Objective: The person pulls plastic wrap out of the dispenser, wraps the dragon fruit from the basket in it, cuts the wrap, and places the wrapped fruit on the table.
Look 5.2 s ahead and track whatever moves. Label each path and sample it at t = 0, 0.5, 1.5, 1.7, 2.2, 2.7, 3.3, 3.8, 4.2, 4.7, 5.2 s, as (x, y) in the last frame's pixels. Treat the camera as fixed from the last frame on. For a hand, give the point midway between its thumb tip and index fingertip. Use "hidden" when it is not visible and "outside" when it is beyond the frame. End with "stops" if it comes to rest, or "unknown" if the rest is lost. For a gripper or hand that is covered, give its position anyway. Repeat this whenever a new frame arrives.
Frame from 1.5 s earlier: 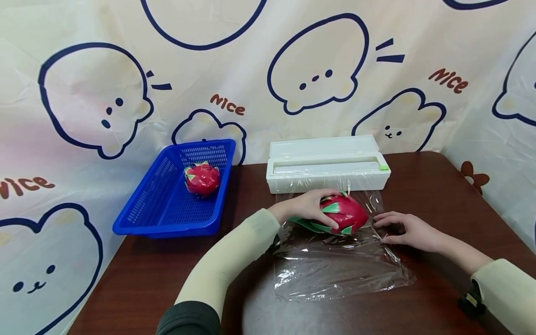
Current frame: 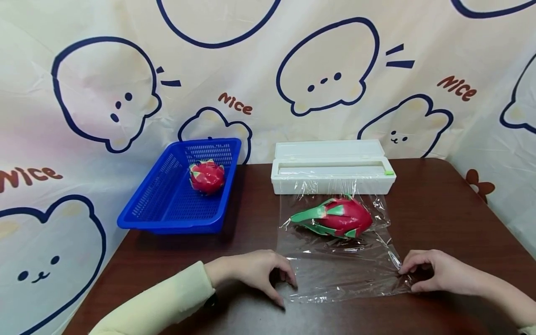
clear plastic wrap sheet: (342, 249) (341, 248) (341, 247) (341, 245) (341, 239) (340, 229) (340, 215) (338, 206) (337, 207) (337, 212) (339, 213)
left hand: (284, 295) (283, 296) (282, 293) (282, 289) (280, 273) (279, 241) (287, 209) (300, 184) (312, 178) (322, 190) (326, 195)
right hand: (399, 281) (401, 287) (404, 283) (404, 283) (406, 270) (407, 248) (395, 209) (370, 191) (355, 192) (347, 194) (346, 194)

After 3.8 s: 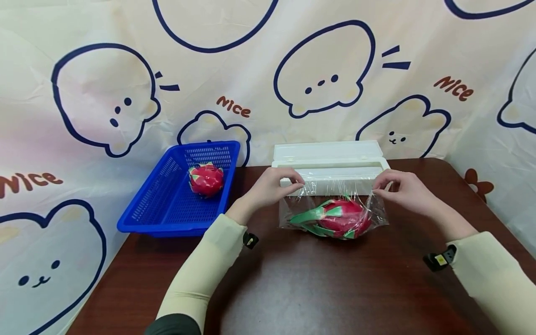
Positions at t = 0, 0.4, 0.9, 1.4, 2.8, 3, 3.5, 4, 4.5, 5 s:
left hand: (298, 186) (310, 180) (321, 191) (324, 196) (322, 210) (322, 215) (322, 207) (324, 208) (325, 206) (323, 202)
right hand: (368, 191) (353, 193) (345, 195) (345, 195) (348, 203) (347, 203) (346, 206) (346, 206) (345, 204) (349, 207)

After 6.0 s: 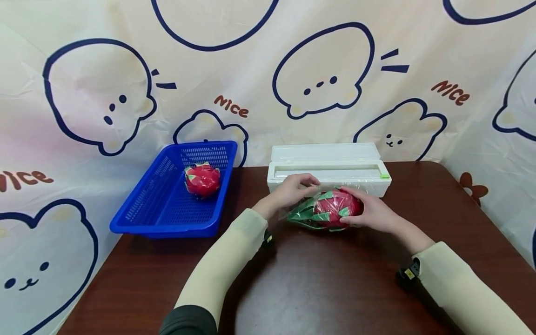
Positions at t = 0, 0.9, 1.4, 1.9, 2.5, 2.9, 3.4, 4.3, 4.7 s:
left hand: (315, 189) (327, 203) (328, 200) (328, 199) stops
right hand: (335, 203) (331, 198) (331, 196) (330, 193) (333, 193) (336, 194) (360, 194) (373, 219) (359, 205)

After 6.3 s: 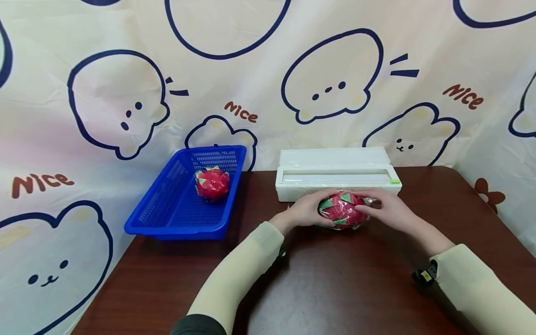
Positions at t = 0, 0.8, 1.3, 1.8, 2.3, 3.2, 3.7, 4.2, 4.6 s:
left hand: (334, 207) (334, 208) (309, 205) (289, 217) (290, 210) (301, 198) (319, 179) (334, 173) (340, 173)
right hand: (348, 201) (338, 204) (337, 204) (338, 204) (338, 204) (347, 197) (382, 170) (386, 176) (380, 177)

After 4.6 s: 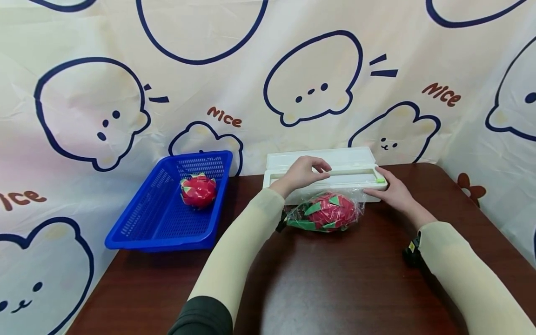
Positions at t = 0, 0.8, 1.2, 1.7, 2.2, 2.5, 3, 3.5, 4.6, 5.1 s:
green slide cutter tab: (380, 181) (380, 181) (380, 181) (380, 181) (380, 181) (380, 181) (381, 181) (381, 181) (365, 181) (364, 181)
left hand: (326, 174) (345, 170) (351, 169) (362, 172) (370, 175) (369, 177) (374, 181) (375, 181) (358, 181) (358, 182)

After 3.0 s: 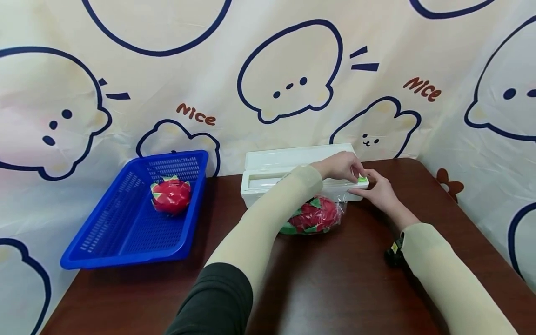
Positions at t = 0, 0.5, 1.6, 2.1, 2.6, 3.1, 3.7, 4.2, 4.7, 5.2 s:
green slide cutter tab: (363, 181) (363, 180) (346, 181) (346, 181) (344, 181) (342, 181) (340, 181) (337, 181) (312, 183) (308, 183)
left hand: (356, 180) (357, 181) (339, 181) (340, 181) (339, 182) (337, 183) (334, 182) (332, 183) (307, 184) (302, 184)

